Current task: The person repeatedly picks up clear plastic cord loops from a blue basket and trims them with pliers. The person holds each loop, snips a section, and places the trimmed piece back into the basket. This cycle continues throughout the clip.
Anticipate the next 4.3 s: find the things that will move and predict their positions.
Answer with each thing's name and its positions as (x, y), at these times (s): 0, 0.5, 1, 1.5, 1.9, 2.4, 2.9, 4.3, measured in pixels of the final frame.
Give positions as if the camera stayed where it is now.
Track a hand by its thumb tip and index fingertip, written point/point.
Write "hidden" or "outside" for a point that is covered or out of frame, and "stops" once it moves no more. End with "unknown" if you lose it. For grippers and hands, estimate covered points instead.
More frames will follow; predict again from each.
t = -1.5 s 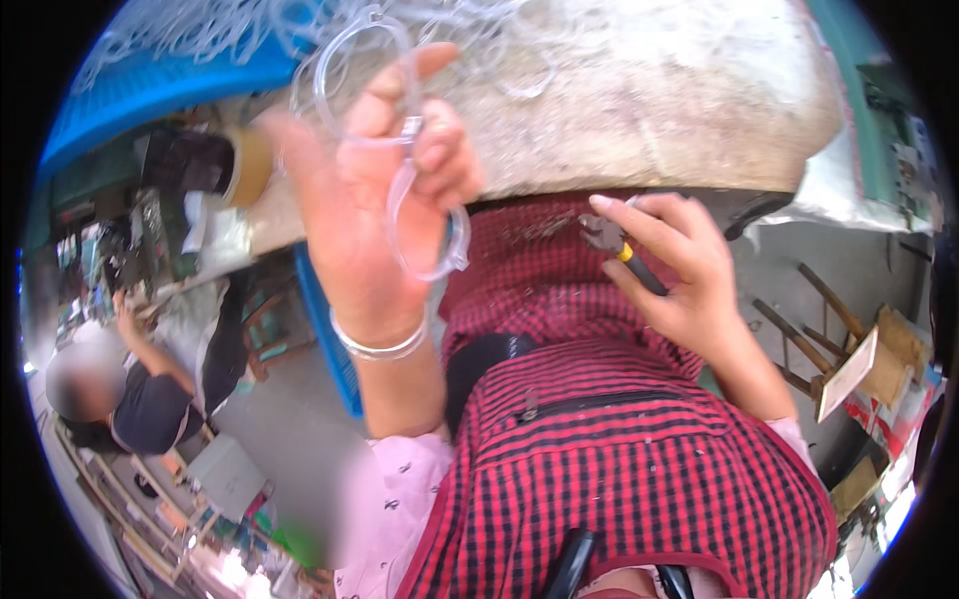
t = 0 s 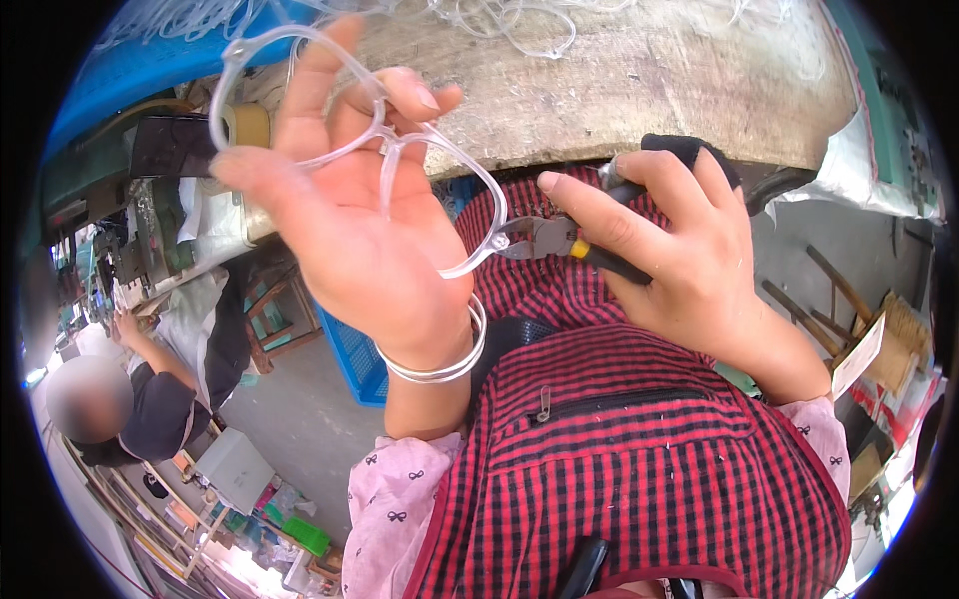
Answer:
black and yellow cutting pliers: (577, 246) (596, 281) (609, 138) (588, 162) (613, 185) (624, 198) (592, 172) (580, 301)
clear plastic eyeglass frame: (385, 139) (474, 171) (555, 244) (542, 262) hidden hidden hidden hidden
clear plastic eyeglass frame: hidden (295, 86) (295, 86) (295, 86) (295, 86) (346, 118) (548, 282) (474, 166)
left hand: (210, 173)/(348, 32) (335, 128)/(474, 77) (416, 161)/(533, 108) (444, 184)/(529, 136) (279, 177)/(278, 153) (311, 111)/(314, 91) (383, 179)/(520, 104) (292, 125)/(455, 54)
right hand: (620, 247)/(559, 191) (620, 273)/(590, 247) (651, 166)/(596, 75) (607, 191)/(588, 135) (607, 234)/(590, 167) (607, 244)/(590, 186) (628, 192)/(579, 108) (621, 276)/(549, 243)

